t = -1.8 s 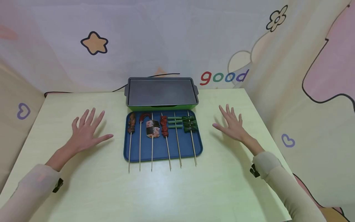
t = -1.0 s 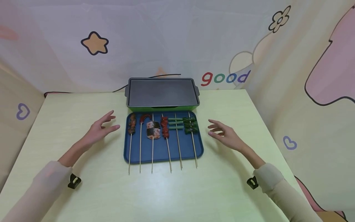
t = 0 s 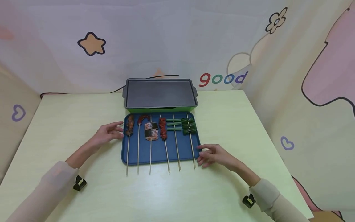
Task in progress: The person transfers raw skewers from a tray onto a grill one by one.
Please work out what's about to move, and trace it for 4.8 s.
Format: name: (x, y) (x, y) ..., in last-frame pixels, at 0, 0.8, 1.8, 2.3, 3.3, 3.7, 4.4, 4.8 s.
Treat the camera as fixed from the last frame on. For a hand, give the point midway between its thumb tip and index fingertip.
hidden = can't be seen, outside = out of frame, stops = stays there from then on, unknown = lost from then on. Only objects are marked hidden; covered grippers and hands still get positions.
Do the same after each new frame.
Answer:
green pepper skewer: (189, 126) (189, 126) (192, 128) (194, 127) (189, 100) (187, 92) stops
right hand: (198, 149) (196, 154) (201, 158) (204, 159) (197, 131) (193, 120) stops

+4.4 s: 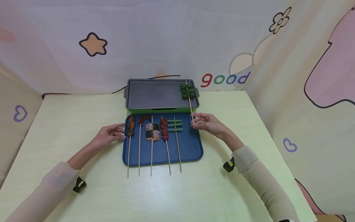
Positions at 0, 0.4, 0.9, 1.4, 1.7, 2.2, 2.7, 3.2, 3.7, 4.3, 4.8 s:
green bean skewer: (175, 128) (175, 128) (175, 128) (175, 128) (175, 128) (176, 128) (175, 128) (178, 126) (173, 123) (174, 103) (176, 92)
right hand: (194, 119) (195, 121) (200, 135) (196, 150) (189, 157) (183, 159) (183, 158) (186, 160) (185, 159) (183, 141) (183, 126)

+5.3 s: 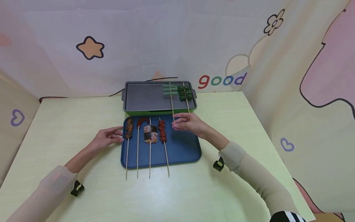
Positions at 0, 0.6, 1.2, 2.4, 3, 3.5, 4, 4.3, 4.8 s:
right hand: (177, 120) (178, 119) (179, 122) (175, 162) (171, 163) (171, 163) (174, 164) stops

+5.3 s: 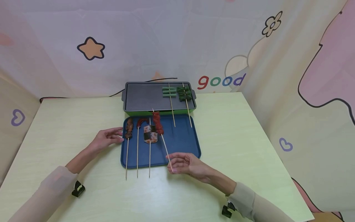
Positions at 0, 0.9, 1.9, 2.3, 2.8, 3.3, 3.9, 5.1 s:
red meat skewer: (158, 125) (155, 96) (158, 96) stops
left hand: (129, 132) (129, 132) (129, 132) (129, 132) (129, 132) (129, 132) (129, 141) (132, 160)
right hand: (172, 160) (163, 125) (163, 121) (165, 125) (187, 126) (203, 125) (196, 130) (197, 131)

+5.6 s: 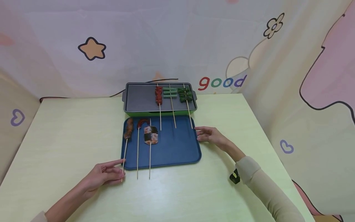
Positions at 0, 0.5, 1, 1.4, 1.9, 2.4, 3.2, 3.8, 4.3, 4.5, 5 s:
brown meat skewer: (129, 131) (117, 125) (113, 111) (122, 101) (133, 98) (133, 96) stops
left hand: (131, 163) (123, 158) (122, 143) (128, 132) (136, 124) (136, 122) (135, 122) (135, 150) (137, 162) (141, 164) (141, 159)

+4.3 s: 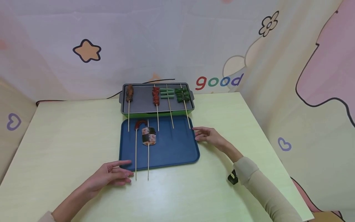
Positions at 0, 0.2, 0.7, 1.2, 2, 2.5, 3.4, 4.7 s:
curved dark red tentacle skewer: (137, 126) (137, 126) (137, 125) (136, 126) (140, 120) (138, 105) (138, 88) (137, 89)
left hand: (135, 163) (139, 165) (140, 160) (139, 161) (142, 160) (141, 144) (141, 116) (138, 118)

